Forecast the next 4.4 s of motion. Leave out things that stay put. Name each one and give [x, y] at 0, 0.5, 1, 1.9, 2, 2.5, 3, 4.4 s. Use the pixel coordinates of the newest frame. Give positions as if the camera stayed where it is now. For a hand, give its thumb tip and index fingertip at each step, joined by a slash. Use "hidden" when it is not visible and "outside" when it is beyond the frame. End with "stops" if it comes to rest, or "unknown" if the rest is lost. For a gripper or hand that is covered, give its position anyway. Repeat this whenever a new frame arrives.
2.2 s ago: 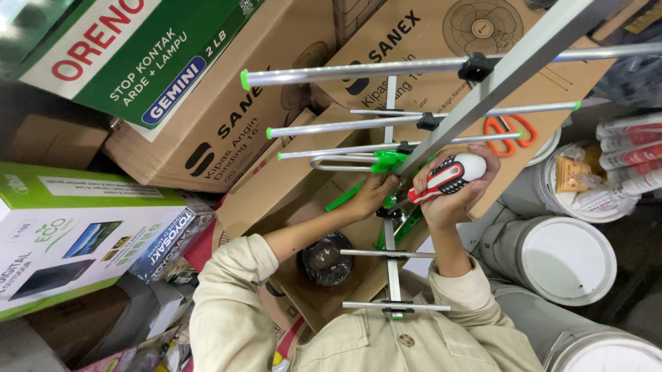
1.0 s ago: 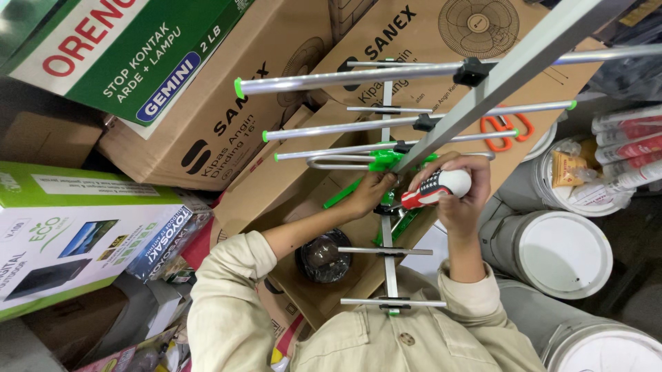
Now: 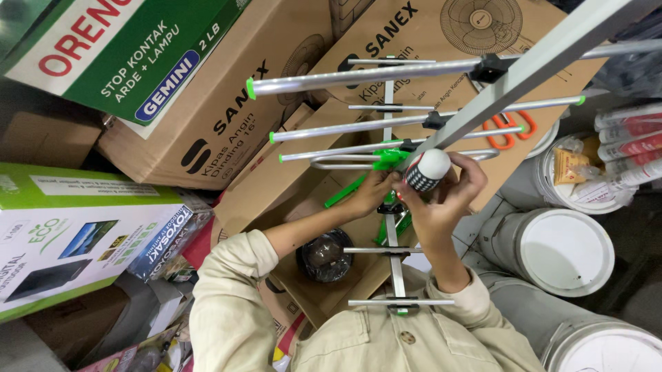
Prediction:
screwdriver with stars-and-stripes handle: [422, 174] [427, 184] [432, 182] [429, 202] [429, 199] [441, 185] [445, 192] [435, 192]
left hand: [399, 171]/[406, 160] [392, 171]/[398, 178] [400, 172]/[404, 178] [398, 176]/[404, 168] [398, 176]/[405, 168] [400, 173]/[400, 183] [400, 173]/[402, 182] [399, 174]/[407, 169]
right hand: [396, 185]/[459, 159] [423, 192]/[440, 160] [432, 181]/[456, 162] [430, 220]/[417, 208] [426, 212]/[416, 196] [479, 185]/[459, 161] [455, 180]/[458, 174] [425, 193]/[460, 170]

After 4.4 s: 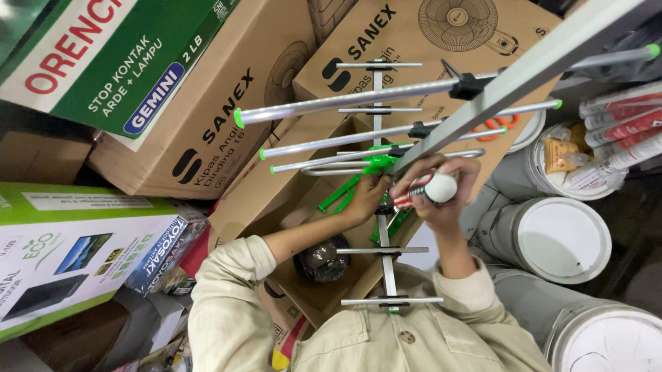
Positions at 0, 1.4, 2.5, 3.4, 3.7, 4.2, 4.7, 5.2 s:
silver TV antenna with green fittings: [413, 155] [415, 151] [421, 152] [416, 154] [418, 151] [421, 148] [401, 133] [405, 134]
screwdriver with stars-and-stripes handle: [422, 191] [425, 176] [430, 204] [434, 209] [422, 206] [504, 225] [403, 207] [419, 219]
left hand: [389, 176]/[397, 170] [390, 173]/[393, 173] [395, 172]/[398, 178] [393, 172]/[395, 180] [393, 170]/[398, 175] [396, 169]/[398, 176] [388, 153]/[395, 168] [391, 157]/[406, 175]
right hand: [413, 193]/[444, 169] [441, 178]/[452, 146] [447, 195]/[456, 185] [467, 206]/[455, 194] [429, 211]/[415, 218] [515, 227]/[513, 204] [387, 216]/[387, 203] [395, 225]/[399, 213]

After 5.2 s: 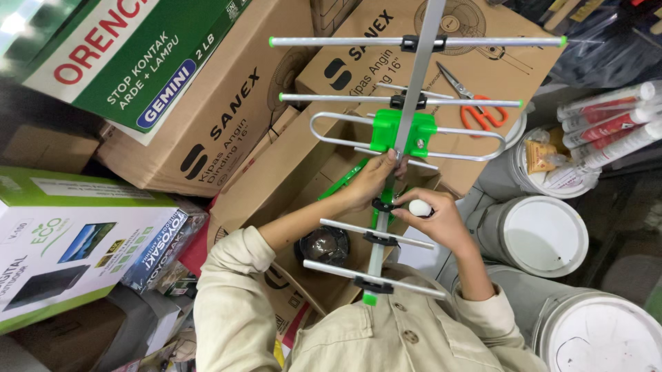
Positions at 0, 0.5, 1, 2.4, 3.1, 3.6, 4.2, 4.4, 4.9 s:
silver TV antenna with green fittings: [404, 129] [412, 137] [412, 135] [418, 138] [398, 143] [405, 140] [396, 139] stops
screwdriver with stars-and-stripes handle: [419, 209] [411, 227] [411, 238] [468, 238] [463, 223] [453, 220] [440, 188] [426, 180] [421, 174]
left hand: [392, 150]/[405, 168] [398, 160]/[410, 182] [394, 167]/[402, 190] [390, 157]/[394, 177] [343, 233]/[347, 187] [343, 194]/[345, 189] [348, 204]/[347, 182] [349, 206]/[349, 183] [351, 210]/[348, 185]
right hand: [396, 215]/[400, 204] [386, 232]/[391, 218] [386, 241]/[391, 223] [471, 203]/[488, 180] [468, 189]/[488, 171] [460, 191]/[461, 196] [442, 193]/[493, 170] [424, 178]/[461, 162] [423, 170]/[456, 153]

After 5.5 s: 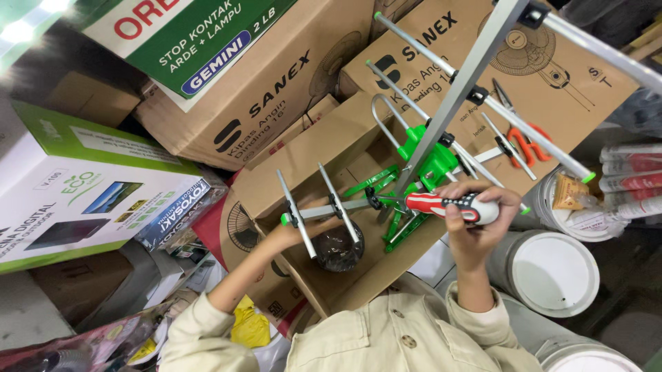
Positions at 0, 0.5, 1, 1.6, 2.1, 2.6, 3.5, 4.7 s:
screwdriver with stars-and-stripes handle: [447, 206] [432, 208] [426, 196] [423, 191] [425, 193] [407, 185] [413, 221] [405, 193]
left hand: [346, 222]/[351, 203] [355, 192]/[333, 188] [358, 205]/[344, 204] [355, 206]/[347, 209] [359, 207]/[368, 180] [355, 209]/[353, 199] [342, 216]/[346, 220] [343, 219]/[347, 220]
right hand: [449, 205]/[485, 197] [432, 205]/[465, 197] [426, 191]/[458, 186] [424, 184]/[454, 179] [426, 186]/[457, 181] [414, 183]/[437, 171] [412, 220]/[419, 210] [417, 196]/[429, 172]

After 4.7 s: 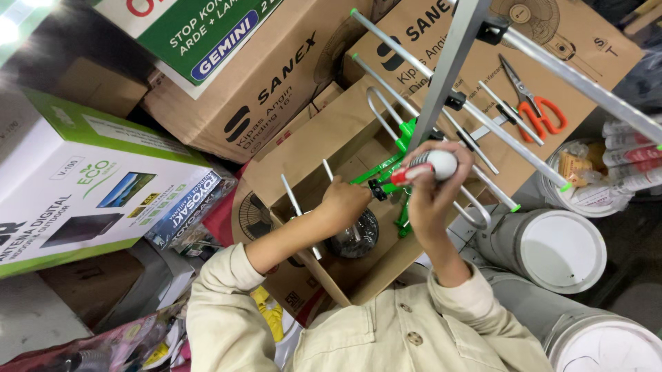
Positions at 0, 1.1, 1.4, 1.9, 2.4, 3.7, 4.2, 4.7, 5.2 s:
silver TV antenna with green fittings: [424, 129] [424, 129] [425, 130] [431, 138] [437, 144] [460, 202] [468, 162] [465, 172] [464, 166]
screwdriver with stars-and-stripes handle: [418, 170] [422, 167] [424, 168] [423, 179] [426, 193] [415, 201] [409, 181] [417, 184] [424, 180]
left hand: [352, 206]/[356, 207] [355, 210]/[357, 211] [354, 213]/[356, 213] [358, 216]/[359, 211] [361, 216]/[360, 214] [366, 226]/[364, 227] [366, 218]/[365, 218] stops
right hand: [431, 172]/[441, 148] [442, 169]/[449, 142] [443, 169]/[451, 141] [429, 183]/[446, 158] [423, 200]/[437, 177] [395, 193]/[410, 184] [414, 196]/[415, 161] [422, 188]/[424, 159] [407, 177]/[418, 160]

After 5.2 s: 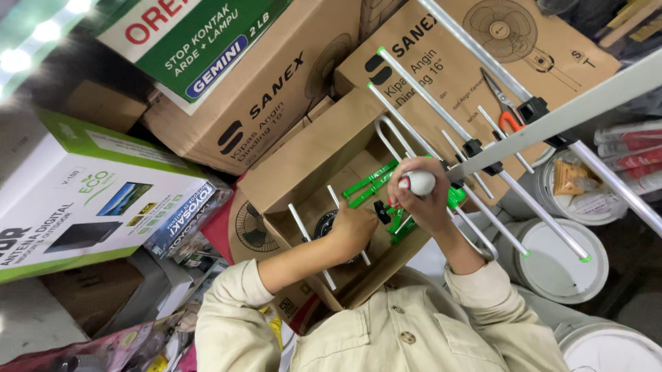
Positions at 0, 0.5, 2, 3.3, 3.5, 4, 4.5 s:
silver TV antenna with green fittings: [457, 173] [466, 176] [459, 177] [439, 182] [444, 188] [453, 189] [440, 173]
screwdriver with stars-and-stripes handle: [415, 185] [404, 185] [431, 207] [439, 212] [431, 215] [429, 213] [437, 205]
right hand: [398, 182]/[409, 166] [404, 191]/[410, 167] [427, 205]/[445, 193] [449, 215]/[445, 211] [440, 208]/[436, 210] [411, 227]/[413, 219] [454, 213]/[437, 190]

